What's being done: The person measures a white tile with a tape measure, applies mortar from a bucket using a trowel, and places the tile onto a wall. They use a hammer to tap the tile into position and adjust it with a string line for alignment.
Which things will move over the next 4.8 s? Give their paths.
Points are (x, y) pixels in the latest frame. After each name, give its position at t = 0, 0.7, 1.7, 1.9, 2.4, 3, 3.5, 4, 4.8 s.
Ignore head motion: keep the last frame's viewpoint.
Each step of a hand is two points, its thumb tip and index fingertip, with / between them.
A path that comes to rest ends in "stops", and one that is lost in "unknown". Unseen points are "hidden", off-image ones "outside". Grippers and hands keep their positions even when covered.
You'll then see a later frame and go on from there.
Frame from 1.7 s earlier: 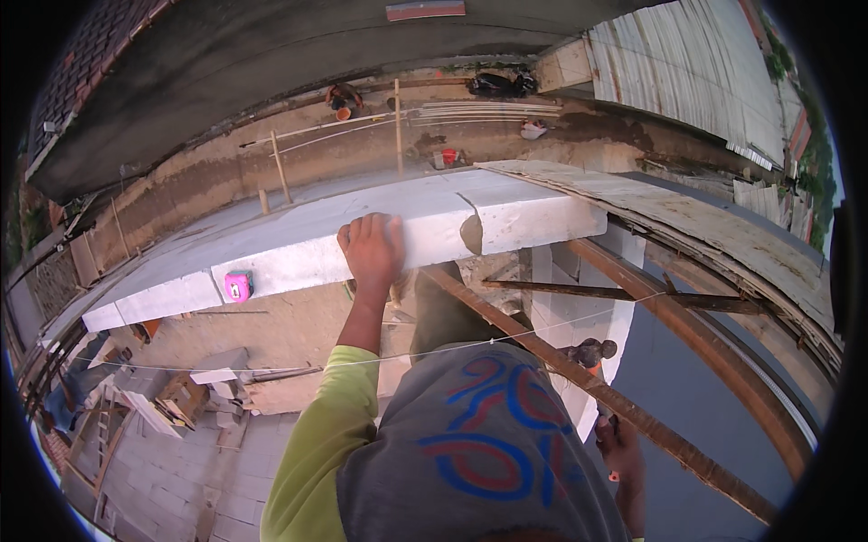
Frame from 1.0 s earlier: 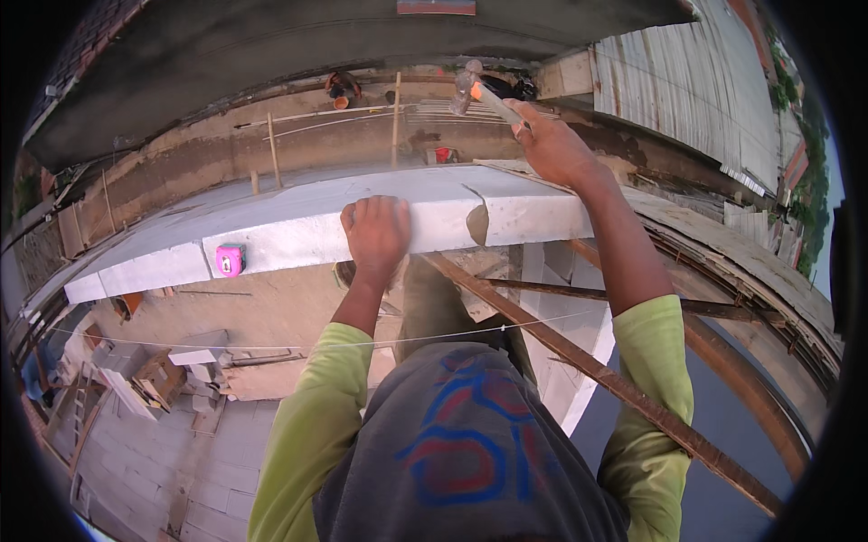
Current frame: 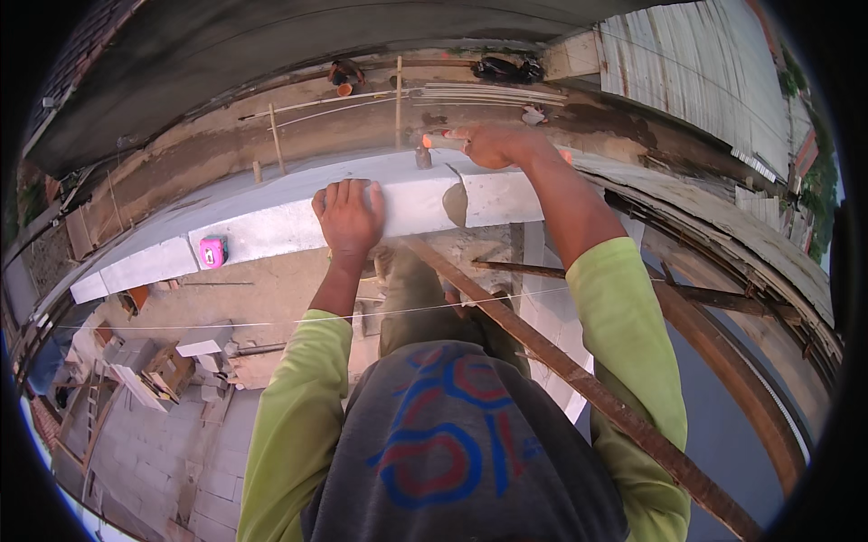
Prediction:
hammer with orange and black handle: (449, 140) (444, 145) (478, 139) (477, 131) (484, 108) (689, 253) (537, 339) (342, 402) (295, 403)
left hand: (374, 187)/(364, 185) (372, 185)/(363, 185) (458, 174)/(454, 176) (451, 169)/(457, 171) (450, 163)/(458, 155) (362, 265)/(341, 241) (392, 408)/(391, 410) (307, 392)/(321, 379) (300, 401)/(303, 404)
right hand: (473, 148)/(456, 133) (465, 144)/(449, 130) (504, 143)/(486, 131) (508, 143)/(487, 134) (517, 121)/(495, 106) (672, 288)/(679, 250) (529, 359)/(537, 350) (340, 415)/(339, 407) (385, 339)/(391, 332)

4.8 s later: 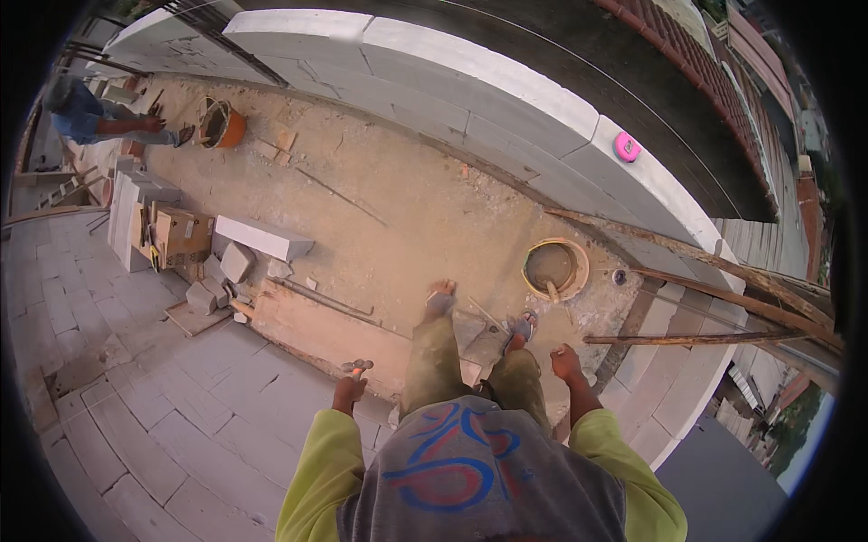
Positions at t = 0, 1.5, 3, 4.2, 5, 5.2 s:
hammer with orange and black handle: (355, 375) hidden hidden (506, 298) (568, 335) (559, 323)
trowel with wooden handle: (552, 287) (566, 305) (695, 267) (563, 294) (553, 287) (553, 287)
left hand: (369, 376)/(361, 383) (442, 292)/(440, 288) (469, 363)/(453, 363) (493, 315)/(479, 310) (486, 295)/(481, 291) (513, 269)/(501, 262)
right hand: (550, 351)/(553, 349) (565, 325)/(573, 320) (707, 301)/(698, 298) (559, 313)/(565, 318) (555, 340)/(559, 342) (548, 341)/(556, 341)

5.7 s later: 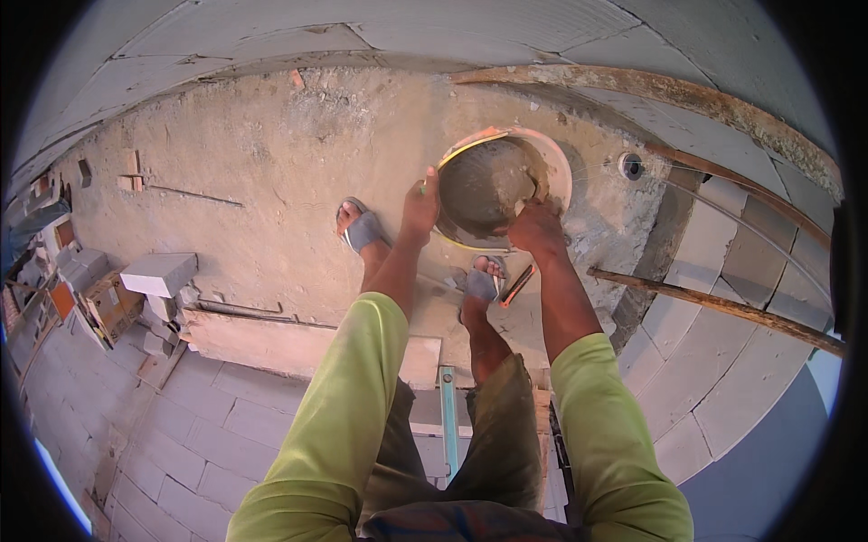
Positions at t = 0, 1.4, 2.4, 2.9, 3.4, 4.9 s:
trowel with wooden handle: (519, 196) (236, 148) hidden hidden hidden hidden
orange mortar bucket with yellow handle: (499, 187) (220, 169) (220, 169) (220, 169) (220, 169) hidden
left hand: (430, 166)/(439, 195) (202, 236)/(226, 233) (344, 301)/(351, 288) (376, 422)/(373, 404) (351, 406)/(352, 398) (827, 255)/(823, 251)
right hand: (518, 227)/(535, 207) (246, 175)/(247, 163) (732, 393)/(734, 385) (766, 357)/(773, 353) (770, 360)/(777, 357) (822, 295)/(821, 282)

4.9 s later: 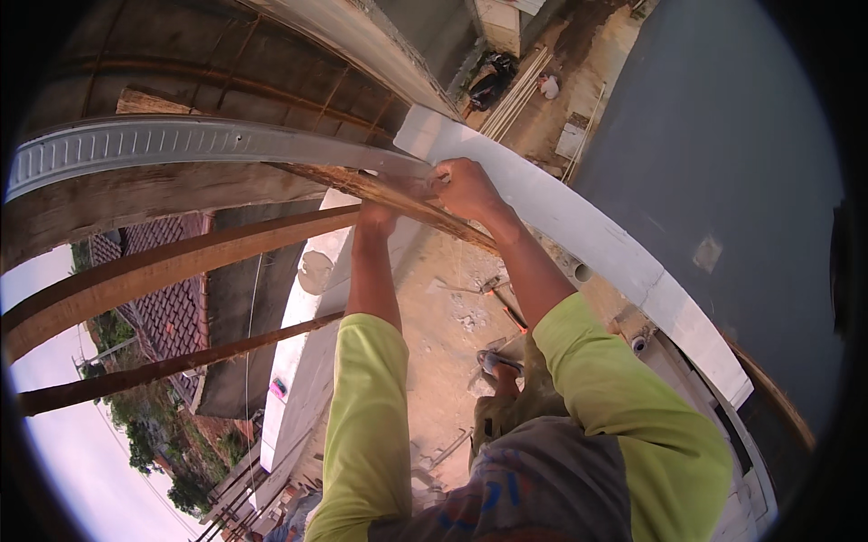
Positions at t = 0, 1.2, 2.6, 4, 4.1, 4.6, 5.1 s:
thin white string line with nail: (431, 182) (428, 158) (394, 187) (408, 148) (414, 142) (393, 119) (366, 116)
left hand: (401, 177)/(405, 174) (359, 158)/(366, 154) (390, 197)/(391, 183) (379, 162)/(398, 152) (376, 157)/(394, 148) (358, 131)/(388, 130) (337, 139)/(367, 121)
right hand: (433, 178)/(431, 171) (423, 164)/(420, 158) (393, 180)/(383, 181) (403, 152)/(405, 149) (410, 148)/(411, 147) (401, 121)/(398, 124) (380, 124)/(365, 123)

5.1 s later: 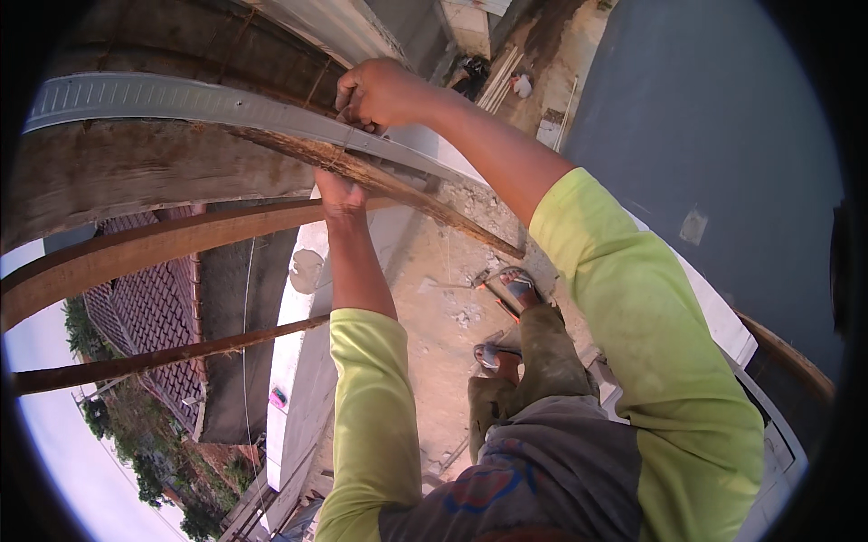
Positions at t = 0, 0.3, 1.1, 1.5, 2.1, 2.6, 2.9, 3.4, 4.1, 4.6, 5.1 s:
thin white string line with nail: (345, 108) (365, 96) hidden hidden (734, 366) (752, 368) (755, 375) (732, 387) (752, 377) (756, 383) (760, 383)
left hand: (319, 133)/(346, 115) (320, 124)/(351, 106) (310, 116)/(328, 98) (301, 165)/(312, 151) (674, 349)/(672, 337) (743, 358)/(742, 355) (736, 364)/(734, 359) (716, 383)/(716, 379) (745, 381)/(745, 374) (741, 393)/(752, 380) (744, 397)/(751, 384)
right hand: (358, 112)/(345, 113) (354, 110)/(351, 108) (673, 384)/(675, 378) (727, 362)/(728, 365) (723, 358)/(720, 359) (730, 383)/(728, 378) (743, 385)/(743, 374) (719, 377)/(718, 371) (743, 396)/(743, 399) (736, 407)/(735, 404) (761, 383)/(760, 381)

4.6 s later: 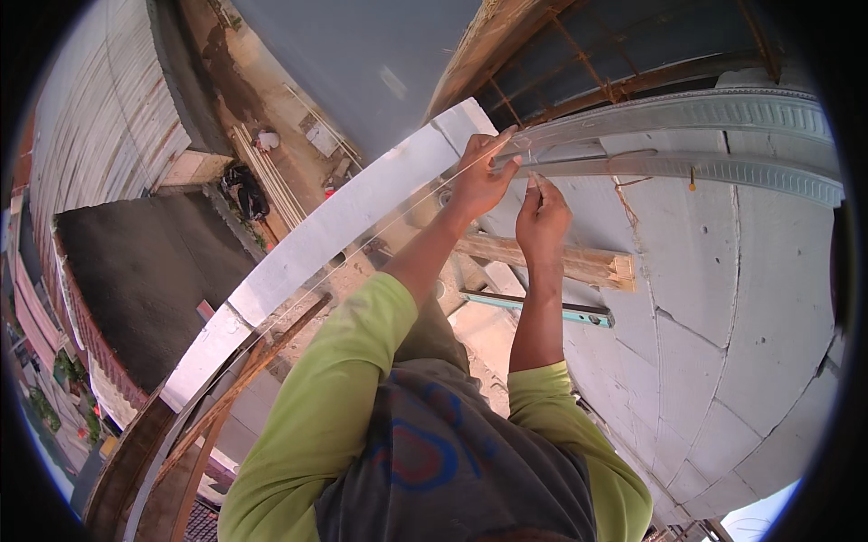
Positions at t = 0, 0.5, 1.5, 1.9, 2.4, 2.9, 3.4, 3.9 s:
thin white string line with nail: (454, 176) (433, 190) (475, 157) (475, 156) (478, 167) (332, 239) (239, 297) (190, 331)
left hand: (520, 159)/(514, 129) (534, 153)/(521, 131) (529, 158)/(529, 129) (527, 156)/(524, 127) (526, 152)/(518, 117) (352, 382)/(356, 378) (362, 421)/(365, 419) (414, 422)/(402, 418)
right hand: (533, 181)/(531, 177) (523, 115)/(525, 111) (558, 161)/(562, 153) (527, 184)/(534, 180) (518, 119)/(519, 112) (481, 125)/(476, 109) (376, 371)/(373, 362) (390, 404)/(392, 399)

